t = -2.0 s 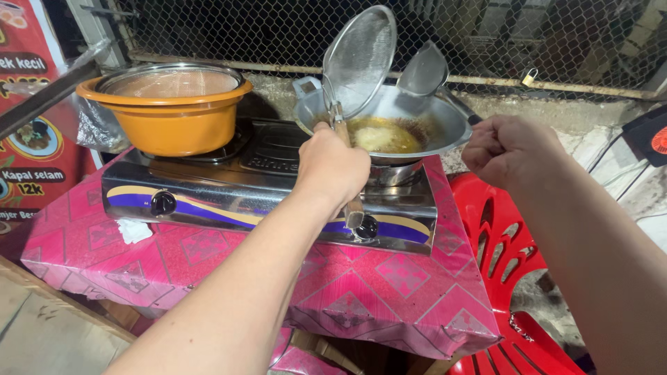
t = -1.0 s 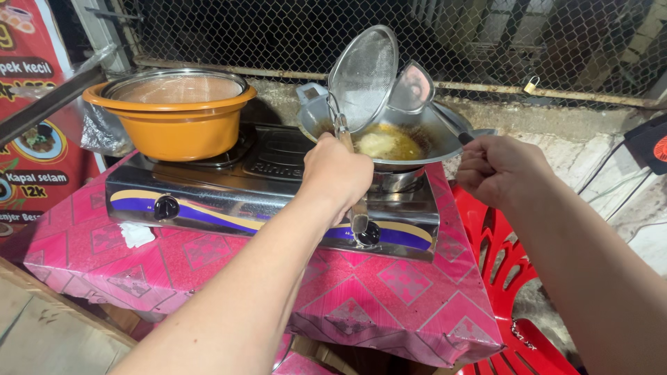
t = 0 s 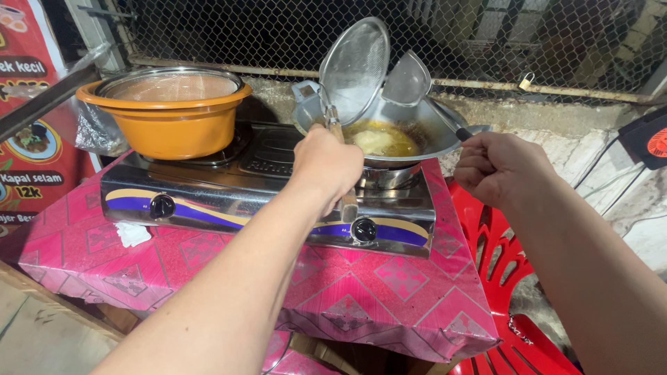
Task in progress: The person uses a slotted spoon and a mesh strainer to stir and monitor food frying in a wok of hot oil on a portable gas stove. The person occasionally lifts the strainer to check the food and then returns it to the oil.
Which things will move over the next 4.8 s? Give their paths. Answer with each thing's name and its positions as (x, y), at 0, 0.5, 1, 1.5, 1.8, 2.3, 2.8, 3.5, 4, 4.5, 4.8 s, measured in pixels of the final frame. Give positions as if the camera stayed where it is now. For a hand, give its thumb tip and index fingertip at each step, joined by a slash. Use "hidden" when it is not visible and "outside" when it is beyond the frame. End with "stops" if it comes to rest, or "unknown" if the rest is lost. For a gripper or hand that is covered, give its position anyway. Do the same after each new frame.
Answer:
mesh strainer with wooden handle: (353, 75) (338, 69) (331, 70) (323, 64) (328, 64) (333, 62) (335, 64) (338, 66) (341, 67) (348, 72) (355, 71)
metal spatula with black handle: (410, 81) (400, 127) (391, 130) (390, 110) (384, 106) (408, 129) (408, 119) (398, 115) (401, 117) (417, 96) (411, 101)
left hand: (347, 154)/(333, 141) (334, 142)/(329, 140) (330, 139)/(327, 139) (322, 136)/(314, 134) (326, 137)/(314, 131) (326, 137)/(319, 133) (330, 136)/(318, 130) (331, 136)/(321, 130) (333, 136)/(323, 132) (341, 144)/(331, 141) (341, 150)/(330, 145)
right hand: (466, 146)/(490, 148) (492, 146)/(494, 143) (452, 146)/(456, 134) (453, 115)/(456, 104) (432, 113)/(433, 106) (465, 132)/(469, 124) (478, 127)/(484, 116) (459, 121)/(463, 110) (466, 132)/(469, 122) (484, 154)/(500, 163) (471, 161)/(488, 174)

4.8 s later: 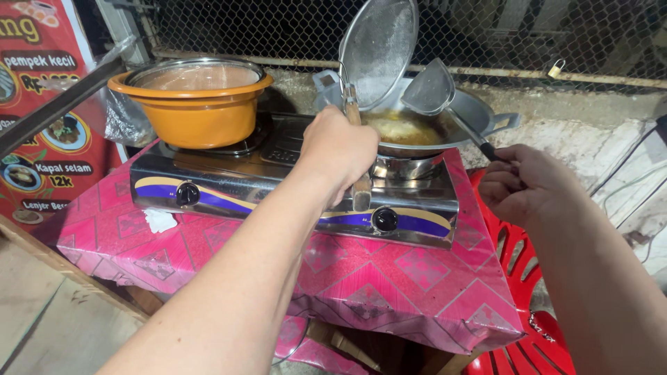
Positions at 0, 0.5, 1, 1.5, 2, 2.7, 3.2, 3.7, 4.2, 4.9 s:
mesh strainer with wooden handle: (377, 56) (381, 48) (367, 53) (379, 46) (370, 62) (358, 68) (373, 60) (368, 63) (368, 62) (357, 57)
metal spatula with black handle: (431, 90) (423, 79) (429, 53) (428, 77) (418, 84) (421, 74) (423, 80) (421, 78) (420, 82) (420, 89)
left hand: (362, 137)/(350, 132) (370, 137)/(351, 122) (360, 140)/(335, 124) (368, 138)/(343, 124) (360, 145)/(340, 133) (356, 145)/(334, 136) (364, 143)/(341, 133) (361, 145)/(338, 133) (359, 145)/(340, 136) (355, 136)/(332, 127)
right hand: (494, 151)/(511, 164) (482, 137)/(501, 148) (484, 123)/(501, 135) (483, 135)/(501, 144) (474, 141)/(493, 153) (477, 136)/(498, 147) (475, 141)/(493, 151) (473, 146)/(491, 156) (479, 144)/(499, 153) (490, 129)/(509, 133)

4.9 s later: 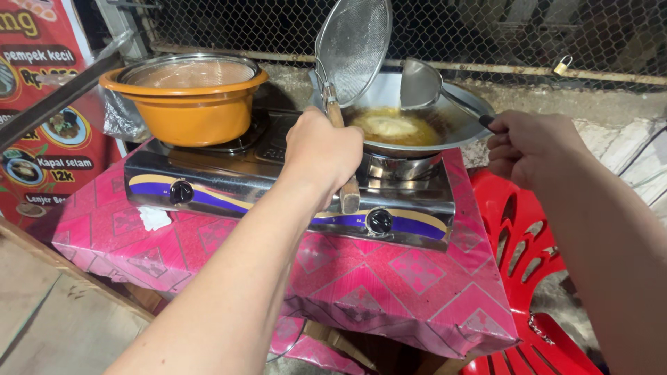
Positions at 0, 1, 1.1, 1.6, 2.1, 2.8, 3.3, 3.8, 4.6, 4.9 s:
mesh strainer with wooden handle: (352, 52) (357, 26) (361, 22) (354, 26) (350, 37) (339, 38) (345, 38) (349, 40) (350, 42) (353, 44)
metal spatula with black handle: (421, 84) (420, 82) (420, 80) (417, 85) (417, 94) (395, 111) (397, 91) (391, 114) (432, 100) (425, 99)
left hand: (351, 134)/(328, 125) (354, 103)/(338, 107) (359, 101)/(342, 106) (355, 101)/(339, 105) (343, 110)/(339, 118) (332, 109)/(327, 116) (342, 107)/(332, 112) (349, 109)/(336, 117) stops
right hand: (494, 125)/(514, 130) (495, 111)/(505, 113) (496, 108)/(508, 111) (495, 110)/(502, 114) (487, 97)/(498, 98) (468, 102)/(474, 103) (490, 93)/(498, 99) (492, 115)/(494, 120) (513, 106)/(512, 112) (494, 103)/(496, 107)

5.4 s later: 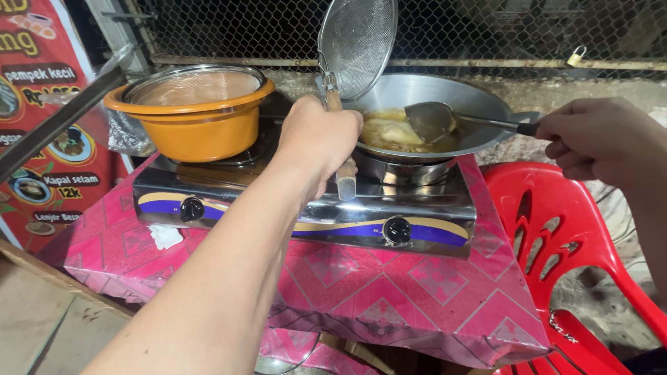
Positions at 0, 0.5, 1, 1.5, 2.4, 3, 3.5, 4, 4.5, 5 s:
mesh strainer with wooden handle: (356, 46) (362, 47) (353, 38) (345, 45) (369, 48) (404, 35) (405, 32) (395, 35) (390, 36) (390, 40)
metal spatula with black handle: (431, 121) (420, 104) (409, 93) (414, 104) (419, 91) (416, 100) (418, 95) (422, 92) (411, 107) (415, 116)
pale fried fish cake (pempek): (399, 133) (407, 140) (396, 137) (400, 134) (401, 143) (408, 143) (408, 143) (408, 143) (409, 145) (410, 139)
left hand: (355, 119)/(341, 125) (363, 119)/(355, 126) (352, 112)/(349, 121) (346, 113)/(343, 119) (366, 125)/(356, 124) (388, 131)/(374, 124) (389, 125)/(375, 123) (384, 121)/(364, 111) (380, 123)/(365, 118) (380, 125)/(367, 120)
right hand: (547, 128)/(546, 134) (518, 120)/(517, 124) (470, 90)/(481, 92) (478, 98)/(482, 100) (495, 107)/(496, 112) (495, 131)/(498, 127) (502, 128)/(504, 124) (506, 126)/(507, 124) (519, 126)/(519, 132) (508, 134)/(508, 141)

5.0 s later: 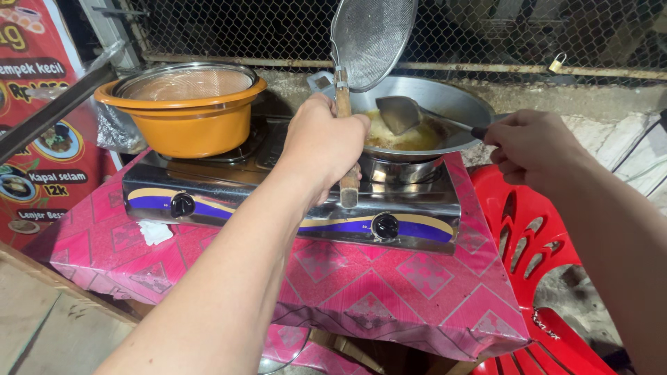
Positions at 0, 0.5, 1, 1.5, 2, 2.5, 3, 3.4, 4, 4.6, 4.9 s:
mesh strainer with wooden handle: (373, 37) (362, 41) (359, 44) (364, 41) (374, 41) (364, 45) (359, 49) (354, 47) (346, 45) stops
metal spatula with black handle: (400, 114) (406, 100) (397, 107) (417, 95) (431, 94) (436, 107) (421, 115) (408, 100) (391, 108) (390, 117) (403, 100)
pale fried fish cake (pempek): (394, 134) (389, 132) (391, 133) (394, 138) (394, 138) (394, 138) (396, 136) (380, 133) (375, 138) (377, 134) (379, 132)
left hand: (364, 120)/(352, 115) (356, 121)/(344, 119) (354, 122)/(341, 120) (358, 125)/(345, 119) (366, 127)/(353, 122) (360, 128)/(349, 126) (354, 128)/(346, 127) (350, 129)/(340, 127) (345, 127)/(332, 126) stops
right hand: (489, 131)/(489, 137) (491, 115)/(489, 116) (486, 122)/(486, 118) (500, 128)/(505, 131) (513, 130)/(526, 137) (515, 129)/(527, 133) (502, 133)/(515, 134) (500, 129)/(518, 132) (491, 141)/(505, 145) (474, 140)/(471, 143) (493, 117)/(491, 120)

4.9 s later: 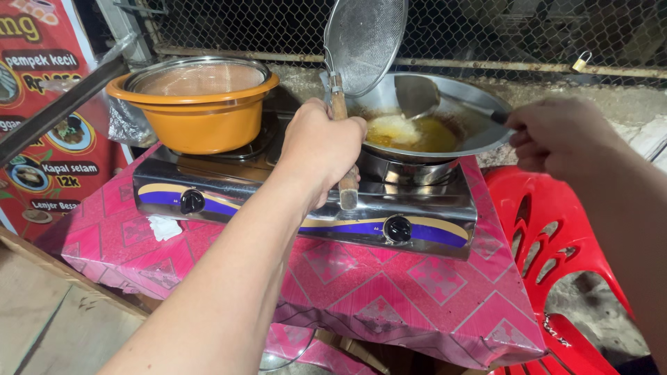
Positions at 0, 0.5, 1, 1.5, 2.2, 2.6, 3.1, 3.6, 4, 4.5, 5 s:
mesh strainer with wooden handle: (365, 42) (364, 42) (375, 46) (367, 42) (372, 39) (382, 42) (395, 41) (415, 37) (425, 33) (416, 34) (412, 34)
metal spatula with black handle: (418, 97) (400, 97) (430, 104) (400, 112) (444, 91) (457, 96) (451, 96) (435, 93) (429, 92) (440, 75) (439, 84)
pale fried fish cake (pempek): (394, 130) (395, 129) (400, 137) (415, 135) stops
left hand: (359, 123)/(346, 123) (357, 124)/(345, 122) (365, 127)/(355, 125) (358, 127)/(344, 122) (363, 126)/(352, 124) (371, 131)/(361, 126) (385, 131)/(367, 122) (388, 142)/(366, 121) (392, 151)/(374, 130) (384, 151)/(361, 126) (380, 155)/(360, 129)
right hand: (512, 116)/(511, 119) (468, 102)/(469, 105) (535, 123)/(536, 125) (475, 135)/(476, 138) (523, 137)/(520, 141) (537, 156)/(554, 162) (531, 159)/(549, 169) (512, 159)/(528, 169) (508, 158)/(523, 168) (521, 145)/(541, 161) (522, 157)/(546, 174)

